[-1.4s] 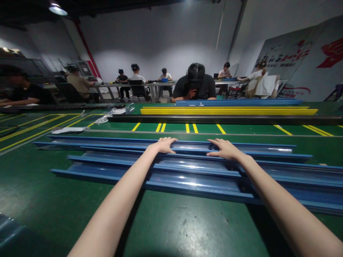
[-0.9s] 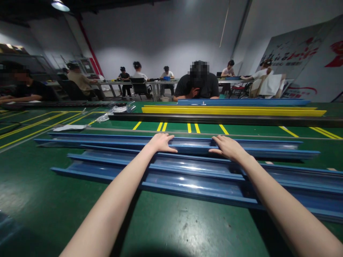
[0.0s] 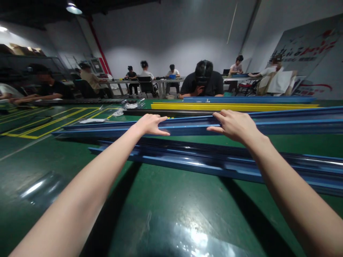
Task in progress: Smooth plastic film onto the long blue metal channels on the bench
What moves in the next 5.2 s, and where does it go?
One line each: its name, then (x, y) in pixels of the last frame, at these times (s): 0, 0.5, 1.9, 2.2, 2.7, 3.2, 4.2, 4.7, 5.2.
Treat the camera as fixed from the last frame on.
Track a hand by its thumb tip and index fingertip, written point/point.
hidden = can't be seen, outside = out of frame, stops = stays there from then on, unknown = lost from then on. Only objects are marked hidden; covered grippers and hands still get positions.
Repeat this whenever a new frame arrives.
long blue metal channel: (185, 126) (189, 157) (189, 177) (187, 174) (183, 167) (178, 169) (162, 180) (156, 184) (149, 185)
left hand: (168, 135)/(167, 117) (166, 169)/(166, 143) (175, 185)/(170, 162) (176, 181)/(170, 162) (172, 174)/(167, 156) (169, 175)/(164, 157) (212, 181)/(205, 180) (198, 178)/(192, 178) (212, 182)/(205, 183)
right hand: (207, 128)/(215, 119) (221, 169)/(227, 153) (219, 195)/(226, 178) (218, 191)/(226, 176) (211, 183)/(221, 170) (207, 187)/(219, 174) (221, 201)/(220, 183) (278, 209)/(276, 205) (258, 202)/(255, 200)

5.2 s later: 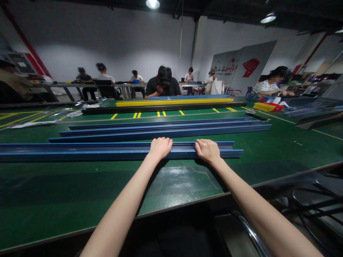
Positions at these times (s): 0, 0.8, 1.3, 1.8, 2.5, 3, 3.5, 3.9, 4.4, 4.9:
long blue metal channel: (123, 151) (115, 150) (112, 149) (108, 149) (112, 149) stops
clear plastic film strip: (110, 189) (110, 189) (110, 189) (110, 189) (110, 189) (109, 190) (107, 189) (108, 178) (111, 168) (112, 158)
left hand: (171, 140)/(168, 145) (166, 140)/(165, 145) (164, 140)/(163, 144) (165, 139)/(163, 144) (191, 166)/(181, 165) (185, 173)/(181, 169) (186, 170)/(180, 168) (186, 158)/(183, 159) (183, 144)/(179, 145) (182, 148)/(186, 144)
right hand: (196, 143)/(197, 146) (187, 142)/(190, 144) (189, 140)/(192, 143) (193, 139)/(193, 142) (193, 139)/(192, 141) (193, 139)/(192, 142) (192, 140)/(193, 141) (190, 140)/(192, 141) (190, 145)/(190, 145) (206, 132)/(205, 134)

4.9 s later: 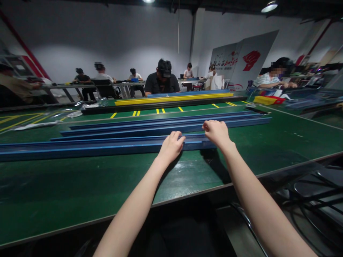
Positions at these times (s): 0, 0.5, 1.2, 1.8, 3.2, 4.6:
clear plastic film strip: (111, 154) (111, 151) (111, 146) stops
left hand: (181, 143)/(185, 139) (190, 153)/(187, 139) (186, 148)/(184, 137) (185, 146)/(179, 136) (183, 142)/(178, 136) (187, 146)/(185, 140)
right hand: (205, 127)/(204, 129) (205, 131)/(205, 129) (199, 135)/(198, 134) (195, 136)/(194, 135) (208, 132)/(207, 136) (197, 137)/(195, 138)

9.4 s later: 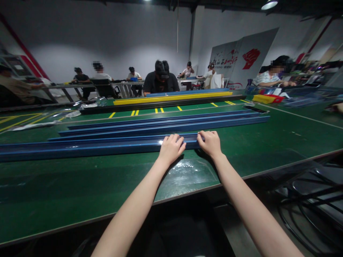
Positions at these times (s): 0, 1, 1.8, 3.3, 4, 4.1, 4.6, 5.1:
clear plastic film strip: (109, 145) (110, 144) (112, 144) (114, 145) stops
left hand: (185, 144)/(184, 140) (186, 145)/(184, 142) (185, 145)/(184, 142) (204, 179)/(204, 166) (193, 147)/(189, 142) (192, 146)/(189, 141) (189, 148)/(187, 143) (188, 146)/(186, 143)
right hand: (198, 135)/(198, 137) (200, 134)/(199, 137) (217, 133)/(214, 136) (216, 129)/(214, 143) (215, 133)/(213, 140) (214, 134)/(213, 140) (212, 132)/(212, 141) (211, 136)/(213, 140)

